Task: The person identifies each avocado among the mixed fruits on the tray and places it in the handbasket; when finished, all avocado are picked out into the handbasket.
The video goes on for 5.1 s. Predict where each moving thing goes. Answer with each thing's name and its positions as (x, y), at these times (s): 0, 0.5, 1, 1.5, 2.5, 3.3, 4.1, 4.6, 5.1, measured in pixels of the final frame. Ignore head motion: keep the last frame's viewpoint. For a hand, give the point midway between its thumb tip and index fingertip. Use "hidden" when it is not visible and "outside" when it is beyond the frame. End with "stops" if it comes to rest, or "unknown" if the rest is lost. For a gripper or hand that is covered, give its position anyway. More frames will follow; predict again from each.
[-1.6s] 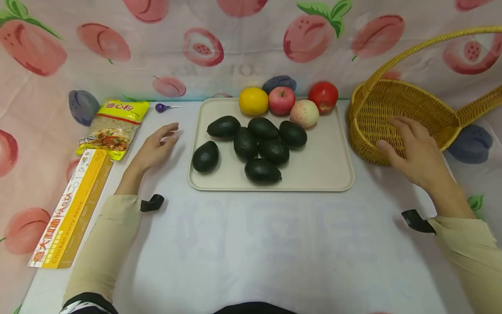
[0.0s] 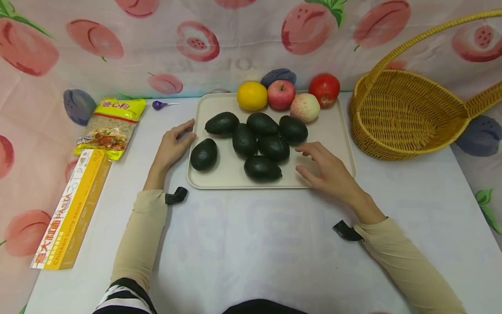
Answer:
dark green avocado: (263, 169) (263, 169) (260, 170) (259, 171) (279, 152) (318, 127) (354, 114) (378, 111) (389, 112)
right hand: (298, 160) (281, 166) (264, 171) (261, 172) (282, 153) (322, 128) (360, 115) (386, 112) (396, 112)

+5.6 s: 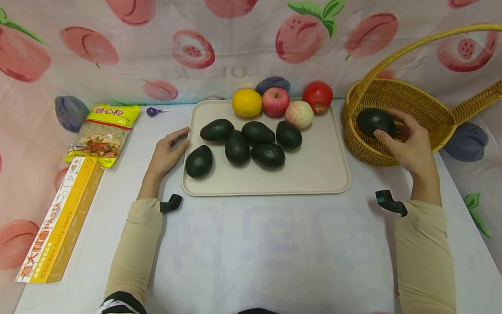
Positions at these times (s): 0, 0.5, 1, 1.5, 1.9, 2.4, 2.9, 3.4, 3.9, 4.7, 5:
dark green avocado: (376, 123) (372, 127) (370, 131) (369, 133) (369, 136) stops
right hand: (382, 122) (375, 122) (371, 127) (369, 131) (369, 130) (373, 122) (371, 117) (359, 120) (343, 124) (319, 132) (306, 136)

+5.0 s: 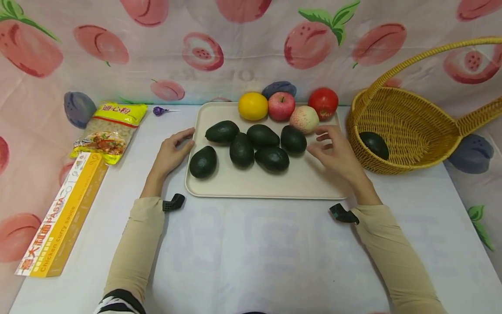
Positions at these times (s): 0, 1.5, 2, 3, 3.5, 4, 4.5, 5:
dark green avocado: (293, 140) (298, 143) (305, 138) (338, 129) (353, 128) (369, 128) (387, 126) (388, 118)
right hand: (312, 140) (299, 143) (303, 139) (339, 131) (355, 130) (371, 130) (391, 126) (392, 114)

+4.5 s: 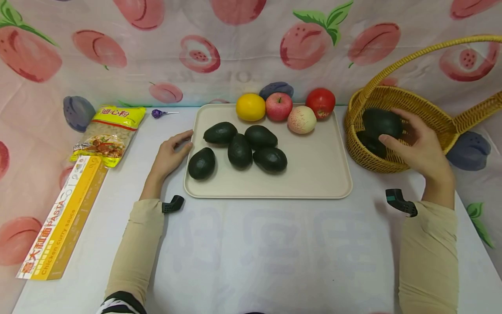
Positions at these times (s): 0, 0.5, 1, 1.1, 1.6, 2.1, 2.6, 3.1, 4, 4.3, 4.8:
dark green avocado: (383, 125) (384, 116) (375, 113) (371, 113) (365, 117) stops
right hand: (387, 125) (388, 113) (378, 109) (375, 109) (367, 112) (365, 115) (372, 111) (374, 112) (356, 123) (346, 125) (317, 132)

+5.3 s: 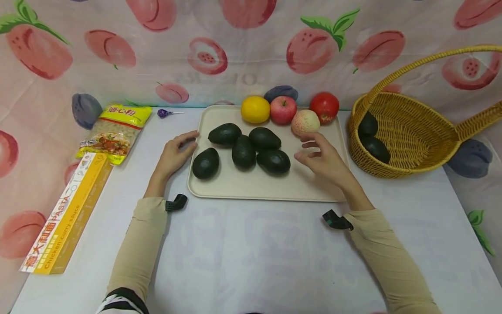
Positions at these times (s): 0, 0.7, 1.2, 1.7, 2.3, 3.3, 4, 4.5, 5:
dark green avocado: (274, 162) (274, 161) (276, 162) (284, 158) (299, 154) (336, 140) (358, 137) (377, 136) (394, 133)
right hand: (299, 146) (278, 161) (277, 162) (285, 158) (300, 151) (339, 140) (363, 137) (382, 134) (400, 132)

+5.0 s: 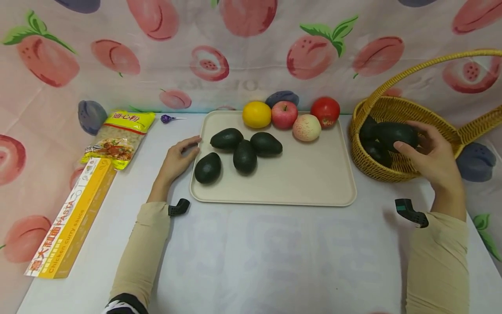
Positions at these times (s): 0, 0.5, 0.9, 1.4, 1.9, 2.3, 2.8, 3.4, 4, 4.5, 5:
right hand: (401, 136) (408, 132) (407, 133) (400, 134) (397, 136) (397, 134) (397, 121) (362, 126) (303, 146) (276, 145) (269, 146)

